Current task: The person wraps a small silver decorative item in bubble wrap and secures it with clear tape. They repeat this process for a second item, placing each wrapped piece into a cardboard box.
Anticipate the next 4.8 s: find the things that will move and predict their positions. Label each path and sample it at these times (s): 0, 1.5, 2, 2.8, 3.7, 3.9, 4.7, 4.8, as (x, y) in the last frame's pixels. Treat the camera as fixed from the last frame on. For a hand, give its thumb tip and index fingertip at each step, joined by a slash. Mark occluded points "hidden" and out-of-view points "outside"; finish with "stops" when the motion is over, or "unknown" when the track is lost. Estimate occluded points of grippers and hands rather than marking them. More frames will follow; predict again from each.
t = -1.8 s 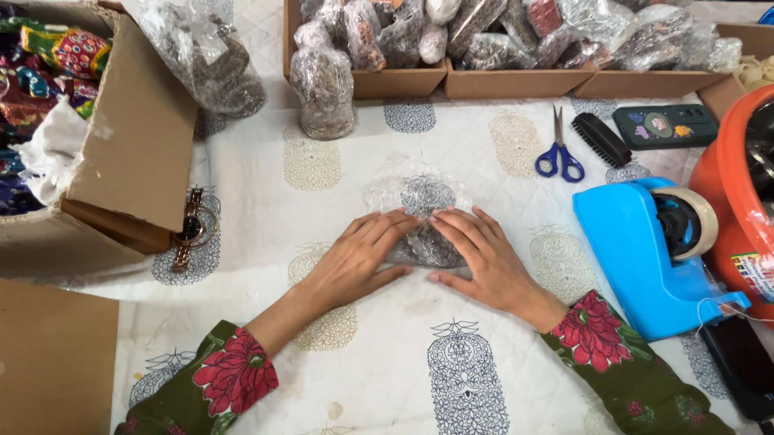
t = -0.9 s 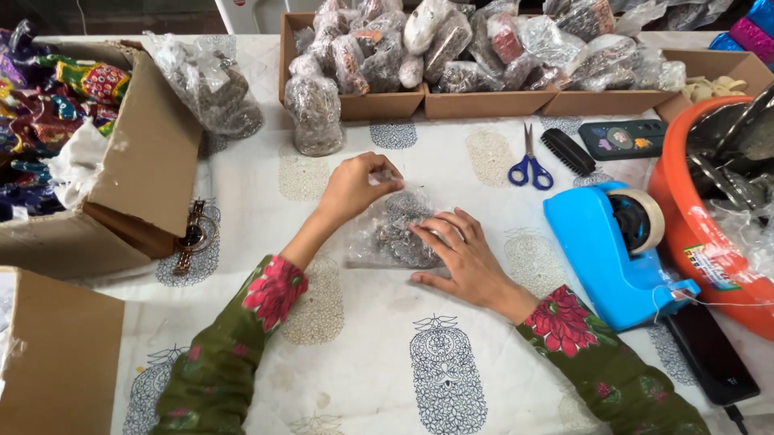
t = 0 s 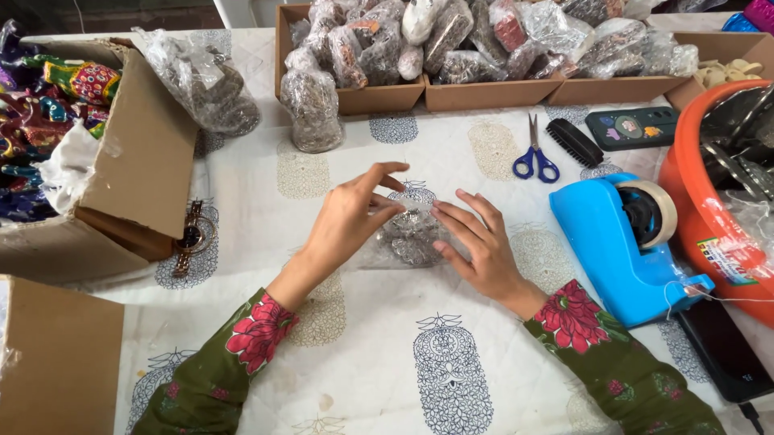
silver ornament in bubble wrap: (409, 236) (412, 245) (408, 245) (414, 245) (406, 240) (410, 236) (422, 254) (424, 256)
left hand: (400, 209)/(403, 170) (415, 224)/(415, 196) (407, 218)/(404, 190) (408, 228)/(414, 211) (413, 228)/(406, 186) (404, 214)/(408, 203) (419, 232)/(424, 225) (423, 235)/(426, 226)
right hand: (435, 247)/(433, 214) (436, 238)/(441, 232) (435, 239)/(443, 236) (437, 241)/(443, 222) (432, 248)/(429, 220) (436, 242)/(434, 221) (451, 232)/(453, 225) (451, 233)/(451, 224)

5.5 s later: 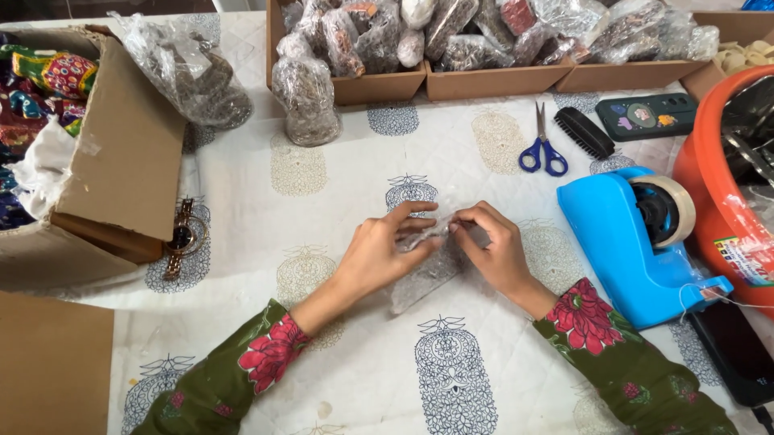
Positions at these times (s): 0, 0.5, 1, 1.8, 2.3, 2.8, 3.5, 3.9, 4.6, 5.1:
silver ornament in bubble wrap: (431, 261) (424, 250) (416, 251) (430, 240) (430, 238) (436, 244) (437, 247) (441, 244) (431, 254) (421, 259)
left hand: (430, 249)/(434, 209) (418, 245)/(428, 195) (414, 241)/(423, 185) (406, 264)/(428, 230) (398, 273)/(428, 231) (397, 268)/(432, 233) (390, 267)/(431, 228) (387, 270)/(434, 231) (390, 269)/(436, 228) (413, 271)/(430, 227)
right hand: (455, 230)/(455, 222) (453, 236)/(454, 227) (436, 258)/(430, 236) (435, 263)/(436, 241) (444, 258)/(438, 239) (448, 252)/(436, 237) (453, 249)/(451, 238) (479, 224)/(478, 198) (467, 254)/(465, 246) (436, 289)/(438, 242)

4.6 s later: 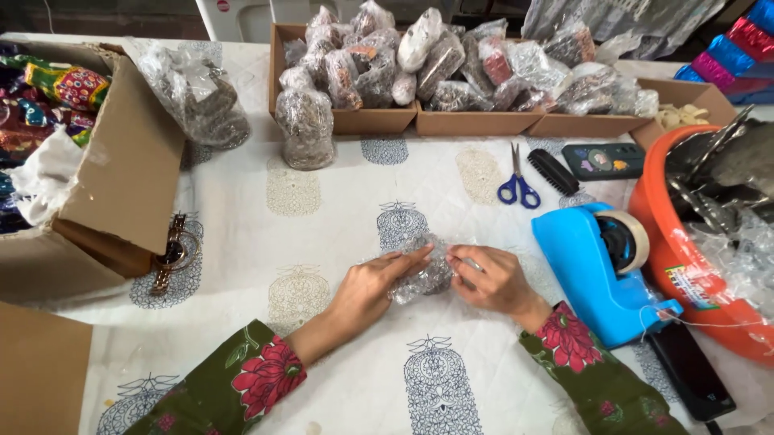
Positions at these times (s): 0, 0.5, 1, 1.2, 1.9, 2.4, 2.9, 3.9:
silver ornament in bubble wrap: (423, 269) (414, 273) (406, 267) (410, 266) (429, 248) (412, 265) (409, 262) (418, 254)
left hand: (383, 284)/(429, 244) (406, 285)/(423, 243) (395, 271)/(408, 252) (388, 268)/(408, 251) (408, 276)/(384, 214) (412, 282)/(402, 233) (398, 288)/(416, 272) (394, 288)/(406, 278)
right hand: (456, 270)/(453, 263) (427, 303)/(430, 258) (430, 286)/(422, 250) (435, 281)/(425, 247) (467, 242)/(459, 255) (445, 267)/(446, 253) (441, 270)/(434, 262) (454, 252)/(448, 249)

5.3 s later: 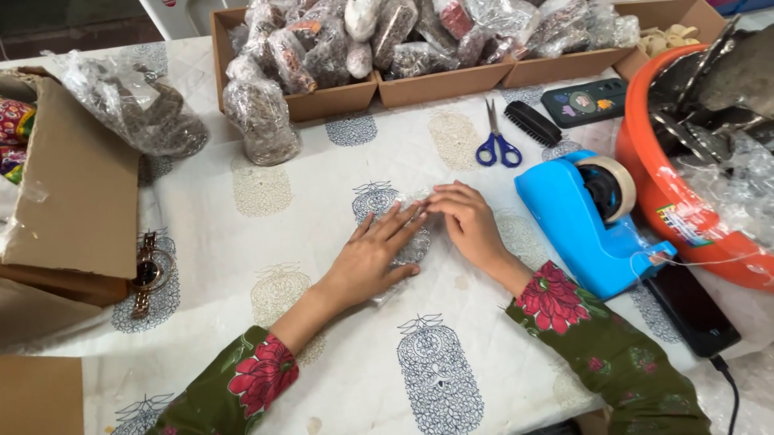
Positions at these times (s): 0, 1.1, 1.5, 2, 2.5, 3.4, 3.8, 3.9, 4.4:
strip of clear tape: hidden hidden hidden hidden hidden hidden (630, 237) (627, 229) (648, 225)
left hand: (418, 273)/(421, 215) (402, 278)/(408, 214) (401, 271)/(406, 208) (409, 259)/(405, 200) (411, 263)/(406, 204) (415, 262)/(410, 203) stops
right hand: (445, 213)/(430, 212) (679, 292)/(683, 265) (705, 356)/(708, 331) (653, 255)/(667, 241) (635, 244)/(643, 250) (639, 245)/(647, 242) (640, 246)/(645, 239) (644, 244)/(646, 234) (666, 241)/(709, 230)

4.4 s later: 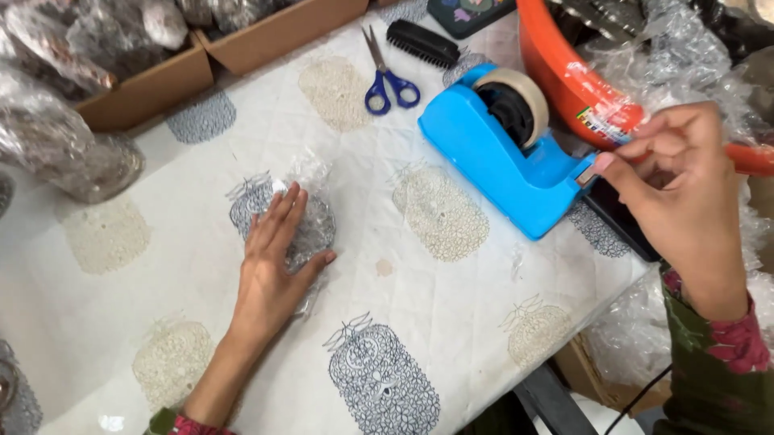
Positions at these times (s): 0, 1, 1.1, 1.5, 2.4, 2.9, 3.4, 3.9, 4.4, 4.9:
silver ornament in bubble wrap: (306, 225) (306, 225) (306, 225) (306, 225) (313, 234) (310, 237) (297, 241) (297, 239) (303, 232) (297, 236)
strip of clear tape: (580, 140) (594, 193) (594, 196) (589, 200) hidden hidden (310, 236) (312, 236) (334, 227) (320, 224)
left hand: (333, 257)/(301, 189) (328, 262)/(295, 194) (328, 263)/(295, 196) (329, 264)/(293, 196) (340, 250)/(300, 192) (330, 263)/(290, 205) (324, 267)/(282, 204) stops
right hand: (603, 154)/(650, 129) (610, 192)/(640, 197) (608, 192)/(640, 198) (605, 193)/(639, 191) (324, 227)/(327, 213) (328, 224)/(334, 210) (308, 233)/(321, 218) (311, 234)/(332, 221) (337, 226)/(356, 213) (323, 220)/(336, 210)

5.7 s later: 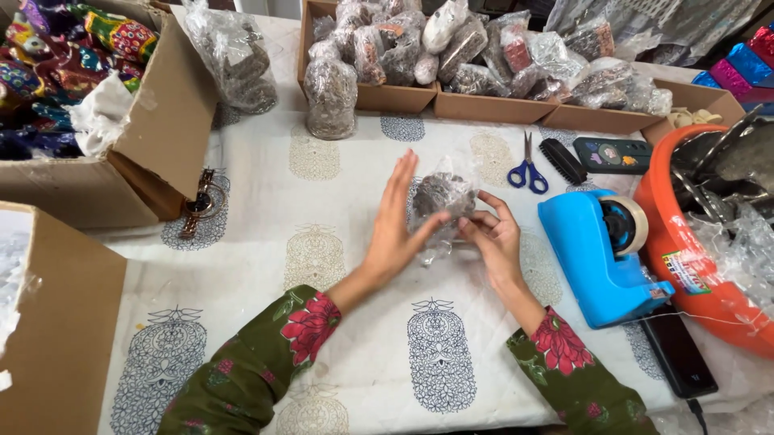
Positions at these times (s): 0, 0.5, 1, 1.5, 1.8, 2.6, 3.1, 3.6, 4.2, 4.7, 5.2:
silver ornament in bubble wrap: (443, 205) (436, 216) (433, 219) (443, 215) (446, 215) (451, 206) (468, 195) (429, 210) (428, 185) (423, 195) (424, 198)
left hand: (453, 227)/(423, 161) (425, 204)/(419, 181) (420, 208)/(417, 182) (433, 234)/(420, 187) (441, 247)/(419, 184) (440, 262)/(420, 182) (434, 235)/(403, 186) (428, 179)/(429, 168) (428, 166)/(427, 148) (405, 164)/(422, 149) (414, 166)/(419, 158)
right hand: (461, 224)/(475, 194) (460, 225)/(466, 203) (463, 220)/(467, 202) (472, 220)/(478, 207) (474, 221)/(478, 206) (478, 210)/(486, 193) (490, 204)/(497, 191) (466, 205)/(468, 187) (454, 164)/(454, 154) (447, 172)/(440, 164) (437, 174)/(447, 165)

